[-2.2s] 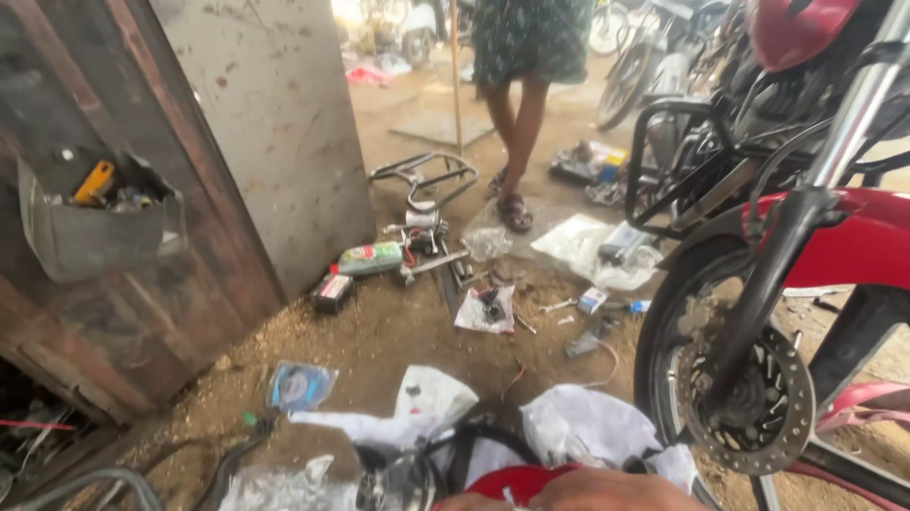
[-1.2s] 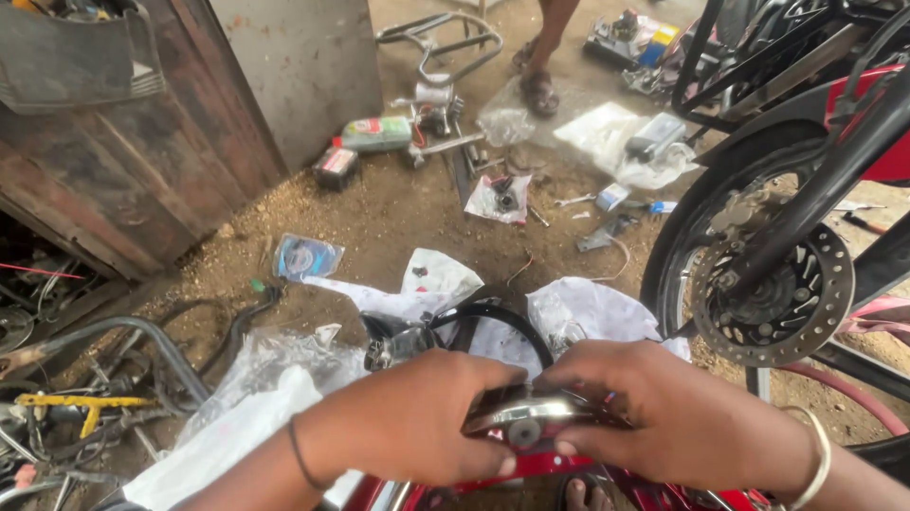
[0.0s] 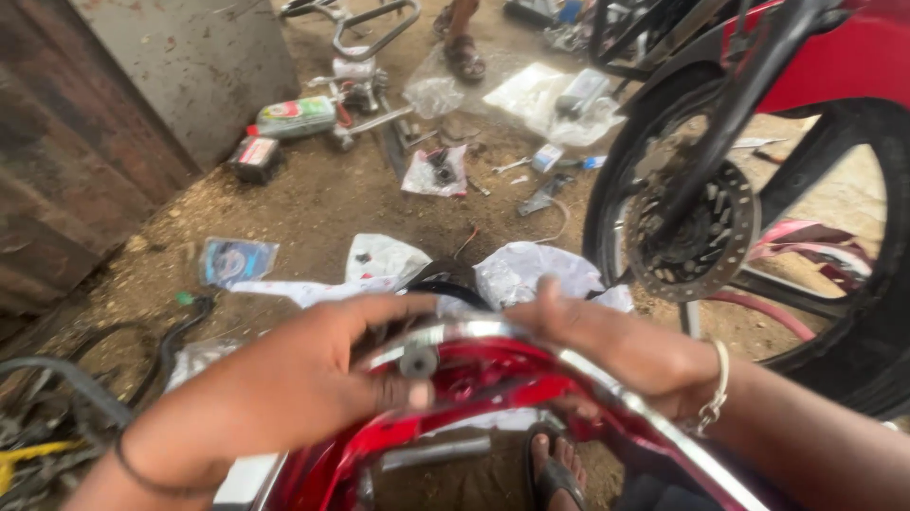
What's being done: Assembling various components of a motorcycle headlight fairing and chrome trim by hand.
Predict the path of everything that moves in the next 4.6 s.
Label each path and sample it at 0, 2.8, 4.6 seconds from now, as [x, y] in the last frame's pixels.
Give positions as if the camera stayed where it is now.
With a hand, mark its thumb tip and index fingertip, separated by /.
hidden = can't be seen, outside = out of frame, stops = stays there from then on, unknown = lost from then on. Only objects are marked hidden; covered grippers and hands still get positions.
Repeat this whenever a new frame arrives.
chrome V-shaped trim: [476, 335] hidden [373, 276]
red headlight fairing: [476, 412] [398, 313] [398, 313]
right hand: [552, 286]/[486, 341] [553, 390]/[547, 379] [554, 359]/[548, 354]

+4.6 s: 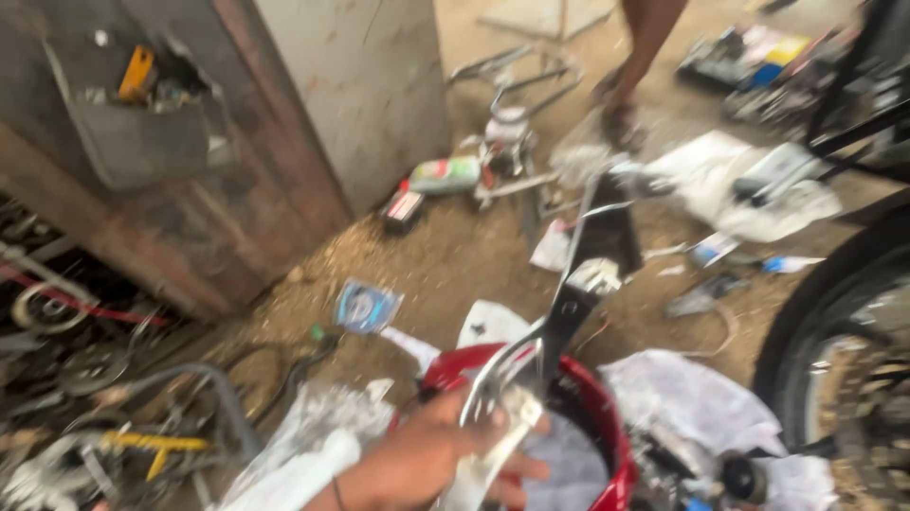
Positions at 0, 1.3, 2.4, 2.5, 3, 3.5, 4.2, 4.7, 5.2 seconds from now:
chrome V-shaped trim: [519, 386] [623, 443] [618, 477] [612, 484] outside outside outside [627, 509] outside
small metal U-clip: hidden hidden hidden hidden hidden [657, 481] [643, 471] [642, 452] [633, 453]
left hand: [505, 413]/[526, 407] [624, 493]/[629, 434] outside/[597, 422] outside/[586, 413] [550, 443]/[569, 414] [589, 475]/[612, 460] [586, 458]/[610, 454] [589, 443]/[600, 434] [586, 438]/[597, 439]
right hand: [725, 504]/[716, 492] [724, 384]/[704, 367] [624, 423]/[614, 415] [601, 436]/[587, 427] [668, 466]/[657, 451] [687, 504]/[672, 480] [671, 492]/[666, 484] [670, 474]/[669, 466] [664, 475]/[661, 465]

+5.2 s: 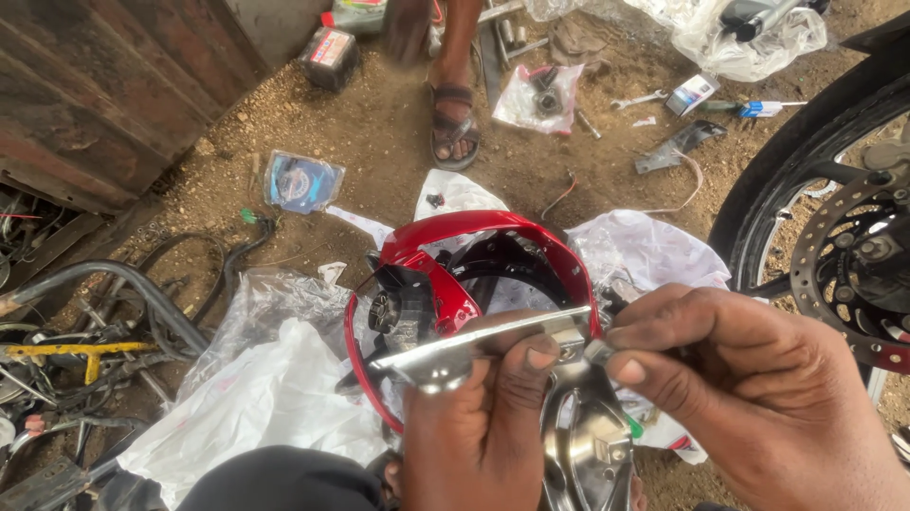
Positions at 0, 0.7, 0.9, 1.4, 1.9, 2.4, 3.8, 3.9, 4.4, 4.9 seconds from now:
chrome V-shaped trim: [583, 426] [591, 430] [595, 436] [594, 439] [600, 444] [604, 446] [609, 448] [609, 453] [616, 488] [621, 507]
small metal U-clip: [597, 351] [606, 355] [607, 358] [605, 357] [624, 365] [618, 361] [618, 398] [622, 403] [655, 456] [658, 476]
left hand: [545, 344]/[557, 340] [556, 345]/[561, 339] [562, 346]/[570, 353] [563, 344]/[569, 337] [574, 349]/[582, 354] [569, 347]/[578, 341] [570, 352]/[593, 323] [566, 358]/[589, 336] [603, 397]/[618, 408] [611, 411]/[635, 429]
right hand: [632, 373]/[630, 362] [638, 374]/[633, 357] [640, 381]/[624, 359] [639, 373]/[627, 349] [657, 376]/[646, 360] [649, 363]/[642, 345] [649, 422]/[644, 395] [650, 422]/[655, 406] [681, 499]/[686, 487] [658, 487]/[681, 494]

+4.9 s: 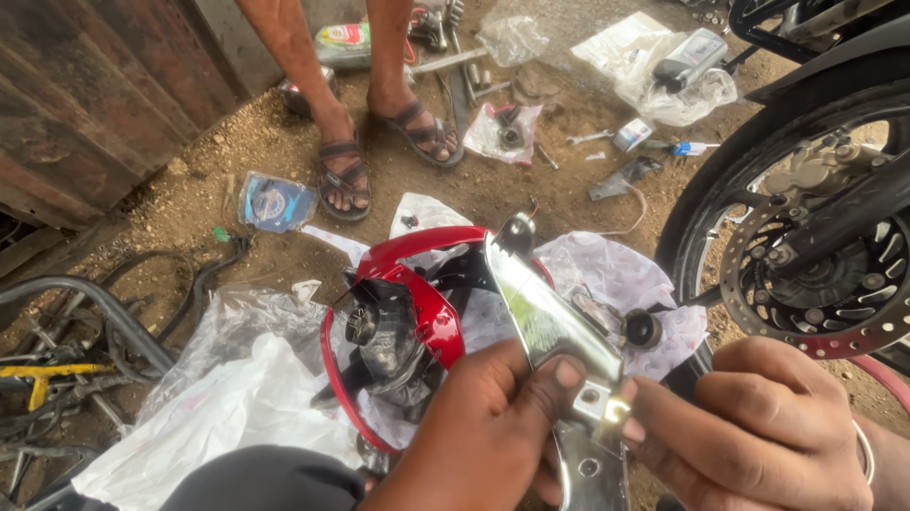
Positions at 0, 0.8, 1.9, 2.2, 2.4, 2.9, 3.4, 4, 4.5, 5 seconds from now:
chrome V-shaped trim: [587, 451] [582, 468] [540, 462] [536, 464] [533, 465] [540, 465] [541, 468] [543, 472] stops
small metal U-clip: [614, 412] [612, 437] [564, 424] [557, 426] [548, 423] [553, 412] [555, 416] [561, 420] stops
left hand: [577, 371]/[596, 390] [579, 398]/[586, 415] [540, 393]/[542, 398] [535, 392]/[535, 410] [534, 385]/[539, 411] [537, 380]/[548, 409] [541, 382]/[550, 412] [543, 381]/[545, 416] [547, 384]/[546, 416] [549, 380]/[551, 422]
right hand: [615, 421]/[632, 422] [625, 435]/[628, 443] [581, 443]/[599, 444] [601, 468]/[591, 445] [606, 477]/[569, 435] [615, 436]/[577, 429] [608, 447]/[574, 422] [619, 451]/[589, 428] [624, 452]/[593, 428] [618, 439]/[601, 421]

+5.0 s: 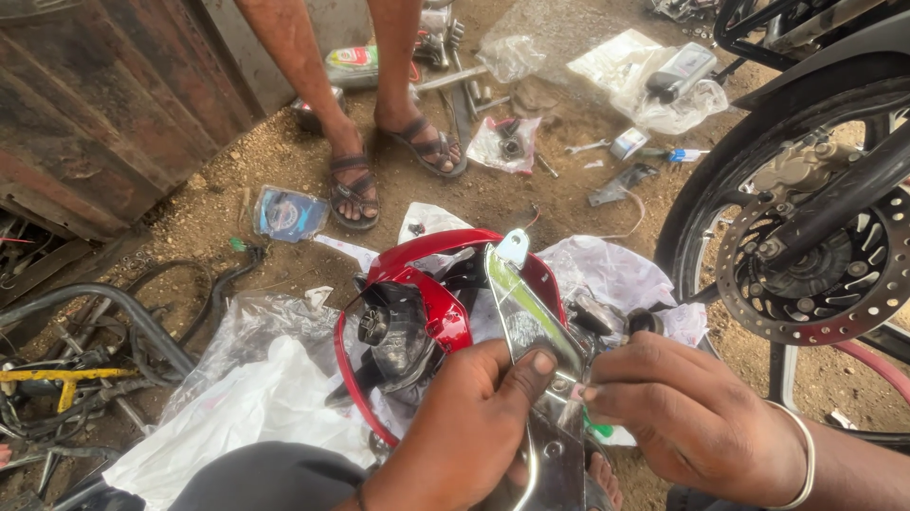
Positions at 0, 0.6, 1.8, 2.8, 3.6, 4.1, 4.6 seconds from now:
small metal U-clip: [566, 387] [562, 382] [559, 382] [558, 383] [550, 384] [566, 409] [561, 407]
left hand: [551, 358]/[554, 399] [545, 352]/[554, 392] [544, 352]/[555, 393] [540, 353]/[556, 394] [530, 354]/[535, 397] [550, 370]/[549, 410] [543, 369]/[546, 395]
right hand: [617, 410]/[600, 390] [599, 398]/[590, 361] [601, 403]/[582, 375] [591, 405]/[588, 384] [591, 417]/[568, 386] [587, 442]/[578, 400] [570, 431]/[573, 388]

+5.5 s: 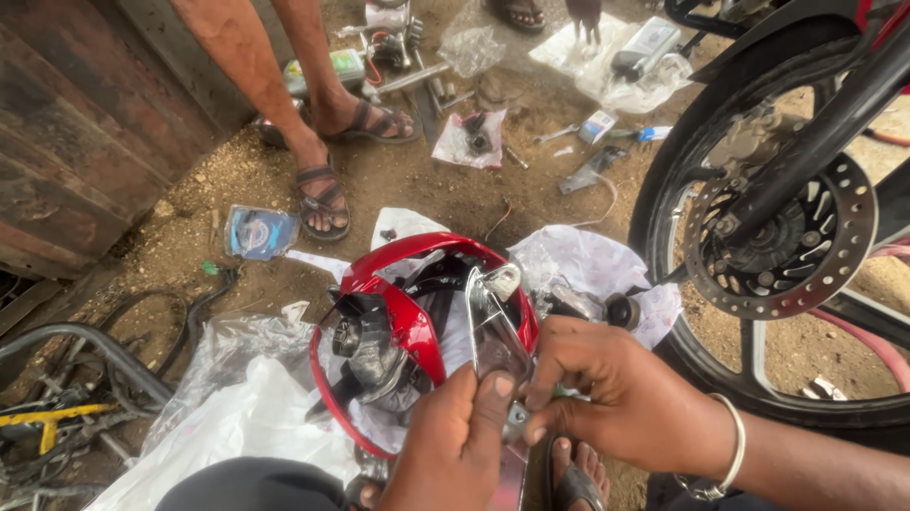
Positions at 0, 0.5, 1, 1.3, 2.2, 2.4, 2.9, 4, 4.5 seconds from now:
chrome V-shaped trim: [509, 457] [509, 428] [510, 437] [502, 426] [502, 432] [502, 432] [426, 381] [442, 331] [355, 208]
small metal U-clip: [516, 417] [507, 376] [511, 383] [502, 368] [502, 377] [501, 378] hidden hidden hidden
small metal U-clip: hidden hidden hidden hidden hidden hidden [595, 306] hidden [536, 233]
left hand: [504, 379]/[512, 394] [484, 343]/[507, 365] [489, 350]/[502, 367] [478, 337]/[502, 356] [482, 342]/[490, 350] [481, 343]/[488, 349] [352, 249]/[373, 252] [502, 323]/[495, 297] [449, 294]/[452, 329]
right hand: [531, 430]/[548, 410] [529, 383]/[509, 356] [533, 382]/[535, 377] [543, 405]/[525, 364] [529, 389]/[516, 366] [530, 388]/[517, 365] [591, 325]/[567, 321] [530, 278]/[522, 308] [529, 256]/[504, 245]

